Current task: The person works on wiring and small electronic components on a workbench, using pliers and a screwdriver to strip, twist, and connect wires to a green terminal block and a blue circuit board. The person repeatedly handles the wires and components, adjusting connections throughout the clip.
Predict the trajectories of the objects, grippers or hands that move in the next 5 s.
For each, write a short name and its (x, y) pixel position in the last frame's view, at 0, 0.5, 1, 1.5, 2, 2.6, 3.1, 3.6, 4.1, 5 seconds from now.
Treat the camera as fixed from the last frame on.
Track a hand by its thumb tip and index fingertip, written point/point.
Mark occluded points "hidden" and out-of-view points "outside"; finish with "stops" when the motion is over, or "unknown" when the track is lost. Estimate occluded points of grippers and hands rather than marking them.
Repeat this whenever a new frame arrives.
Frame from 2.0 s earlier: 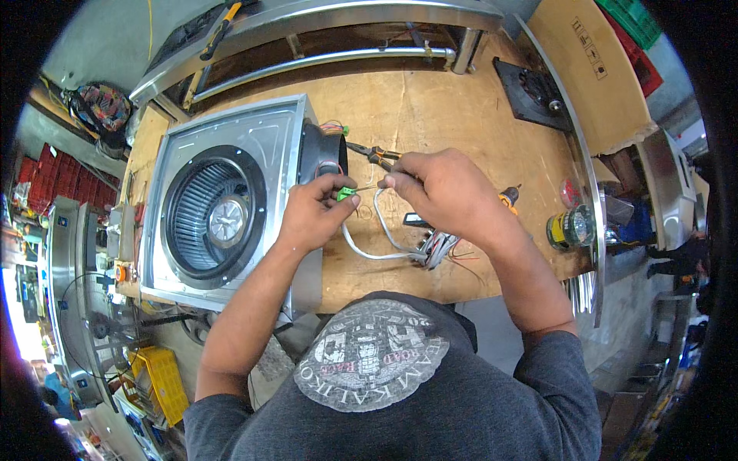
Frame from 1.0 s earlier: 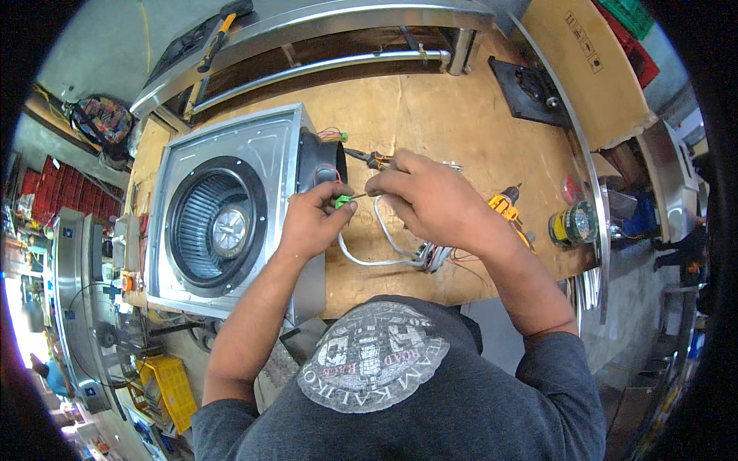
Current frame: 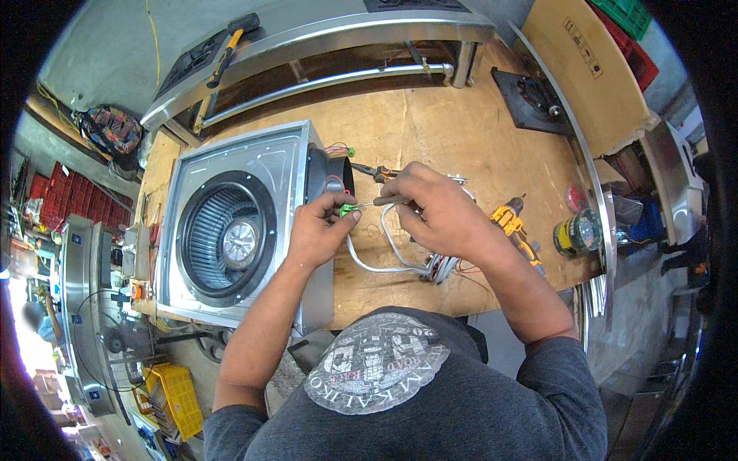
small screwdriver with yellow-capped handle: (385, 201) (372, 211) (385, 204) (386, 203) (386, 203) (372, 212) (380, 211) (376, 214) (392, 222) hidden
green terminal block: (347, 210) (351, 217) (351, 216) (350, 213) (351, 214) (351, 218) (352, 219) (355, 219) (380, 214) (467, 138)
left hand: (356, 215)/(352, 205) (359, 221)/(354, 212) (360, 220)/(356, 210) (359, 219)/(354, 208) (359, 219)/(354, 209) (362, 224)/(356, 214) (363, 224)/(356, 213) (362, 226)/(356, 213) (369, 230)/(371, 202) (389, 299)/(399, 293)
right hand: (405, 207)/(391, 193) (387, 216)/(384, 208) (395, 212)/(382, 198) (407, 211)/(392, 202) (403, 211)/(390, 199) (386, 220)/(382, 211) (393, 210)/(385, 194) (400, 219)/(383, 208) (367, 228)/(377, 219) (422, 264)/(404, 230)

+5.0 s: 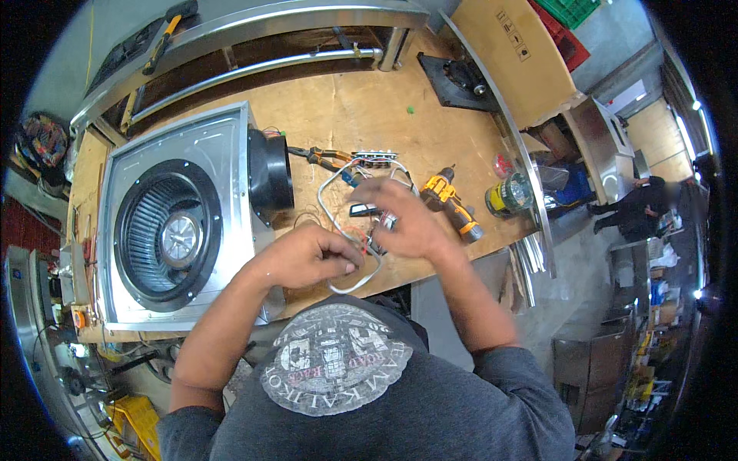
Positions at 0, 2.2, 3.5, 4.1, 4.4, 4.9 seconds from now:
green terminal block: (411, 109) hidden (336, 133) (341, 131) (343, 135) hidden
metal push-button switch with white cable: (375, 158) (344, 79) (318, 111) (319, 110) stops
blue rectangular LED lamp: (364, 210) (364, 210) (322, 207) stops
left hand: (349, 269)/(357, 262) outside (327, 133)/(329, 140) (323, 128)/(331, 133) (326, 131)/(333, 135) (331, 137)/(332, 144)
right hand: (375, 231)/(354, 199) (403, 94)/(402, 94) (325, 125)/(325, 136) (329, 123)/(326, 130) (331, 125)/(325, 130) (348, 112)/(346, 117)

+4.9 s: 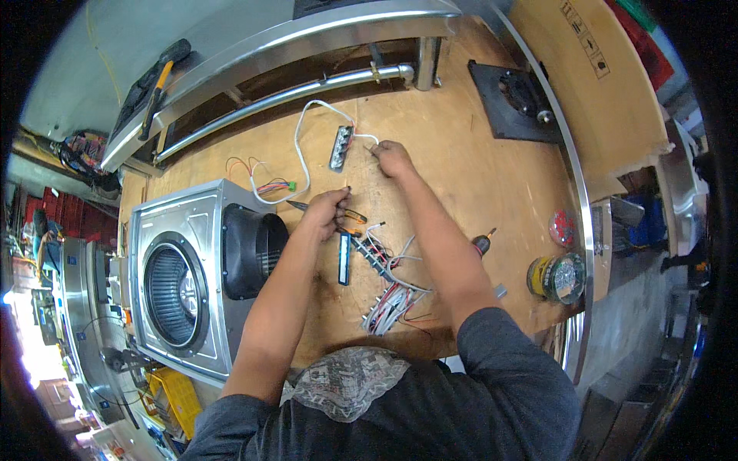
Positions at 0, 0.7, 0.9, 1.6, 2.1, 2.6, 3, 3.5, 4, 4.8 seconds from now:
small screwdriver with yellow-capped handle: (371, 198) (385, 214) (378, 228) (333, 324) (316, 341) (288, 362) (290, 361) (292, 360) hidden hidden
green terminal block: hidden hidden hidden hidden (344, 365) (334, 372) (327, 377) (317, 384) hidden hidden
blue rectangular LED lamp: (345, 258) (336, 297) (315, 315) (249, 398) hidden hidden hidden hidden hidden hidden
blue switch circuit board with wires: (372, 256) (371, 256) (370, 258) (299, 387) (292, 399) (269, 398) (273, 408) (272, 398) (278, 389) (265, 358)
left hand: (343, 185)/(345, 194) (319, 257)/(323, 264) (313, 271)/(319, 278) (285, 356)/(300, 353) (302, 381)/(309, 375) (264, 366)/(273, 359) (271, 370)/(264, 356) (274, 376)/(272, 363) (279, 344)/(271, 329) (270, 287)/(280, 286)
right hand: (369, 149)/(370, 153) (375, 241)/(384, 235) (369, 238)/(376, 233) (326, 350)/(324, 336) (312, 362)/(311, 347) (292, 378)/(300, 374) (280, 377)/(297, 379) (288, 383)/(305, 383) (290, 340)/(308, 346) (370, 274)/(385, 263)

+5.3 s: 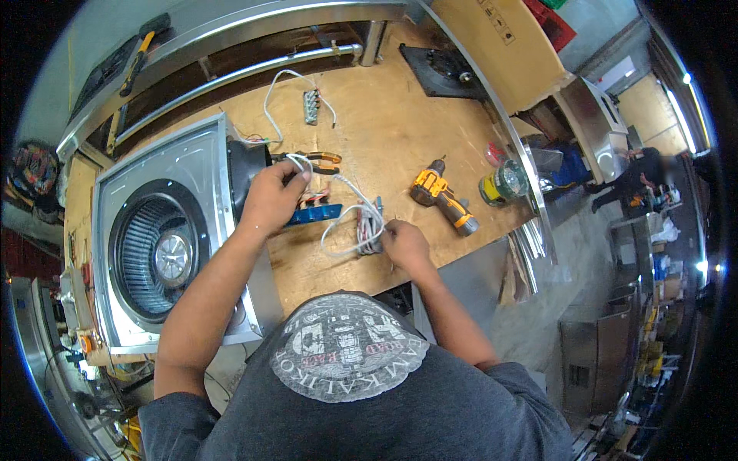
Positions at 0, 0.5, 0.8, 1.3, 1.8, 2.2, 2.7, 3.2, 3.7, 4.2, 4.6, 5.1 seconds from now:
small screwdriver with yellow-capped handle: hidden (390, 220) (367, 214) (385, 207) (397, 183) (416, 177) (401, 170) (381, 161) (399, 171) (399, 180) (387, 195) (375, 196)
green terminal block: hidden hidden hidden hidden hidden hidden (409, 246) (389, 209) (380, 198) (392, 197) (386, 214) (381, 221)
left hand: (306, 175)/(303, 177) (383, 253)/(371, 239) (374, 243)/(371, 243) (370, 237)/(378, 231) (381, 234)/(372, 244) (351, 231)/(352, 230) (361, 202)/(358, 196) (374, 214)/(379, 226) (371, 201)/(375, 208) (369, 216)/(366, 209) (359, 219)/(358, 209) (356, 224)/(361, 212)
right hand: (380, 235)/(389, 233) (406, 204)/(401, 208) (377, 197)/(374, 202) (403, 185)/(395, 191) (409, 174)/(405, 180) (430, 164)/(422, 174) (402, 214)/(390, 235) (365, 226)/(376, 168) (369, 219)/(385, 173) (393, 212)/(394, 190) (382, 229)/(388, 208) (378, 234)/(370, 214)

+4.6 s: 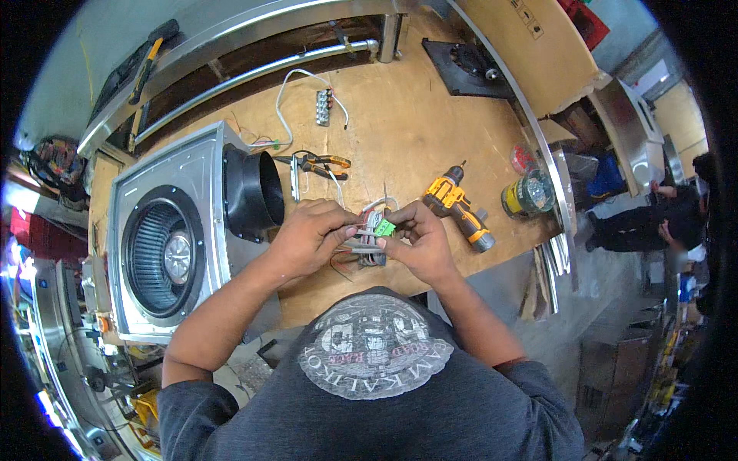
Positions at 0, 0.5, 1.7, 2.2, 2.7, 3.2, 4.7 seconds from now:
small screwdriver with yellow-capped handle: (386, 207) (374, 207) (333, 169) (333, 170) (327, 195) (349, 212) (408, 185)
green terminal block: (384, 228) (380, 235) (341, 184) (334, 154) (324, 220) (339, 217) (344, 217)
left hand: (353, 233)/(354, 222) (350, 238)/(358, 225) (316, 218)/(312, 218) (321, 219)/(319, 217) (314, 202)/(307, 182) (326, 207)/(323, 202) (338, 233)/(335, 211)
right hand: (379, 244)/(387, 221) (374, 249)/(368, 226) (328, 192)/(340, 180) (318, 156)/(335, 153) (327, 230)/(327, 211) (342, 231)/(342, 208) (391, 202)/(391, 155)

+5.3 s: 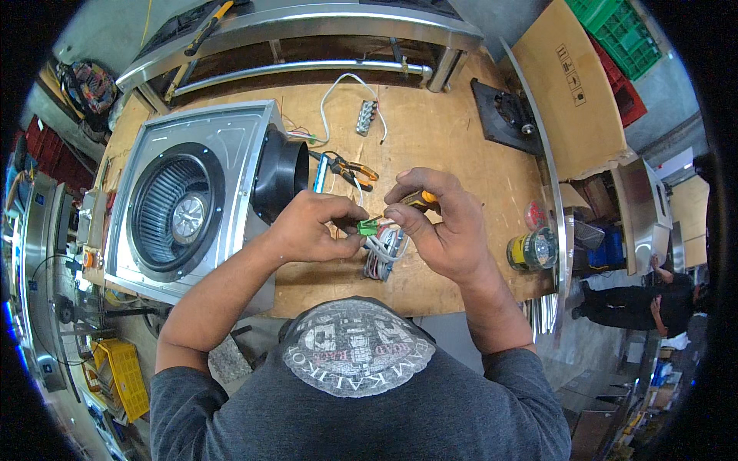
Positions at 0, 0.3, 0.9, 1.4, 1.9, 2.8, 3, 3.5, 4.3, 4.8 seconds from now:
small screwdriver with yellow-capped handle: (406, 204) (392, 205) (391, 194) (379, 186) (391, 192) (382, 206) (419, 213) (427, 218) (440, 222) (421, 218)
green terminal block: (368, 228) (368, 228) (363, 223) (360, 220) (360, 223) (359, 205) (407, 175) (408, 189) (419, 201) (393, 199)
left hand: (356, 240)/(360, 221) (354, 241)/(359, 221) (354, 238)/(356, 218) (351, 232)/(351, 214) (354, 234)/(352, 217) (348, 210)/(355, 187) (346, 211)/(330, 217) (366, 211)/(375, 207) (346, 214)/(355, 207) (365, 216)/(372, 204)
right hand: (389, 217)/(397, 177) (386, 221)/(379, 172) (375, 218)/(378, 162) (373, 200)/(366, 157) (386, 207)/(381, 182) (361, 209)/(356, 193) (409, 175)/(399, 165) (417, 186)/(405, 168) (423, 209)/(419, 186) (393, 202)/(389, 191)

